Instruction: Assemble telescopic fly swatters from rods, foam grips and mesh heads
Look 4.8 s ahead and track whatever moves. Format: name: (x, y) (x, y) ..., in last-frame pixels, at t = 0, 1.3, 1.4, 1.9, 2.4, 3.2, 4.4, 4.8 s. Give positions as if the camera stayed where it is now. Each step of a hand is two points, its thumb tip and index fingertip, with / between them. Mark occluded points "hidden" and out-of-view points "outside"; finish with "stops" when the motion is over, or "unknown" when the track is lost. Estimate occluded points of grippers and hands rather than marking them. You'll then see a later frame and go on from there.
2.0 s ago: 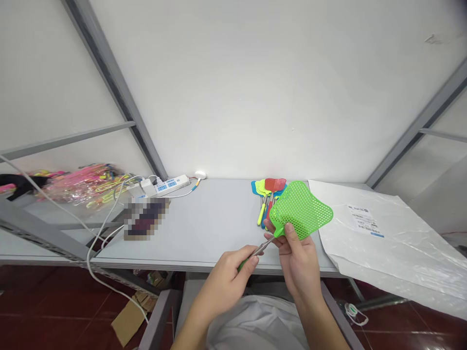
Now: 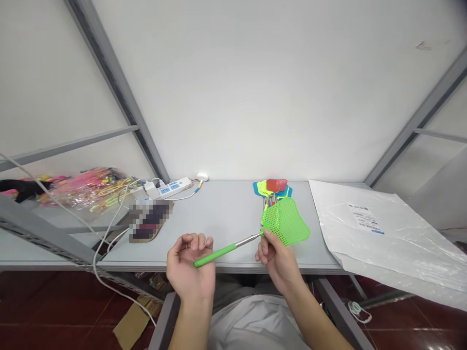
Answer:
green mesh swatter head: (286, 222) (210, 222) (212, 223) (211, 226) (161, 221) (81, 233) (74, 222) (91, 225)
telescopic rod with green grip: (227, 250) (259, 250) (262, 249) (263, 254) (257, 250) (245, 241) (253, 231) (268, 233)
left hand: (183, 239)/(188, 243) (235, 234)/(245, 234) (240, 235)/(249, 236) (233, 239)/(243, 239) (193, 230)/(204, 228) (154, 233)/(164, 232) (197, 224)/(205, 224) (217, 228)/(225, 226)
right hand: (266, 230)/(267, 249) (254, 253)/(248, 255) (256, 251)/(248, 250) (258, 255)/(261, 271) (276, 257)/(287, 273) (287, 245)/(290, 252) (312, 236)/(312, 237) (299, 235)/(300, 237)

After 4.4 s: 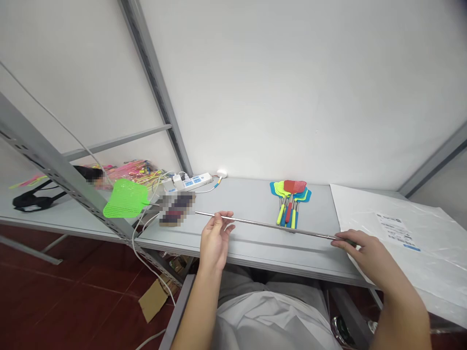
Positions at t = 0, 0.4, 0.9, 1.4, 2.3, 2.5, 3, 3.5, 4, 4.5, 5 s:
green mesh swatter head: (127, 199) (138, 203) (132, 202) (160, 221) (220, 226) (204, 223) (193, 223) (208, 216) (232, 197) (275, 173) (291, 179)
telescopic rod with green grip: (270, 227) (285, 230) (280, 226) (307, 235) (290, 242) (279, 232) (271, 235) (265, 243) (263, 248) (267, 214) (282, 202)
left hand: (219, 213)/(225, 214) (237, 218)/(244, 218) (224, 214)/(230, 215) (178, 217)/(189, 211) (243, 225)/(256, 222) (222, 219)/(233, 208) (211, 220)/(220, 211) (228, 221)/(243, 214) (250, 222)/(264, 221) (271, 205)/(273, 216) (286, 193)/(283, 200)
right hand: (331, 239)/(331, 241) (316, 235)/(318, 238) (335, 234)/(338, 239) (350, 230)/(358, 241) (278, 239)/(280, 245) (289, 236)/(291, 237) (284, 240)/(280, 236) (264, 246)/(259, 244) (262, 240)/(259, 255) (278, 229)/(273, 226) (290, 228)/(294, 217)

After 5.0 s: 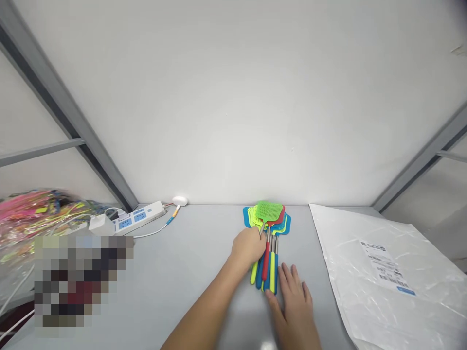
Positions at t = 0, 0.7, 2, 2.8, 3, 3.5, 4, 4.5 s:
green mesh swatter head: (269, 211) (275, 218) (231, 219) (227, 212) (227, 212) (227, 212) (231, 214) (241, 237)
telescopic rod with green grip: (258, 249) (239, 240) (192, 218) (190, 217) (190, 217) (190, 217) (193, 220) (196, 238)
bunch of colorful fly swatters: (268, 243) (260, 239) (207, 225) (206, 226) (206, 226) (206, 226) (213, 228) (220, 250)
left hand: (264, 234)/(261, 242) (260, 248)/(252, 235) (204, 231)/(203, 216) (215, 289)/(215, 262) (214, 288)/(213, 262) (210, 250)/(210, 233) (225, 233)/(215, 220) (230, 259)/(222, 238)
right hand: (271, 291)/(276, 268) (235, 305)/(230, 270) (206, 235)/(202, 216) (239, 289)/(245, 262) (239, 289)/(247, 262) (240, 291)/(246, 264) (241, 290)/(246, 264) (234, 297)/(234, 285)

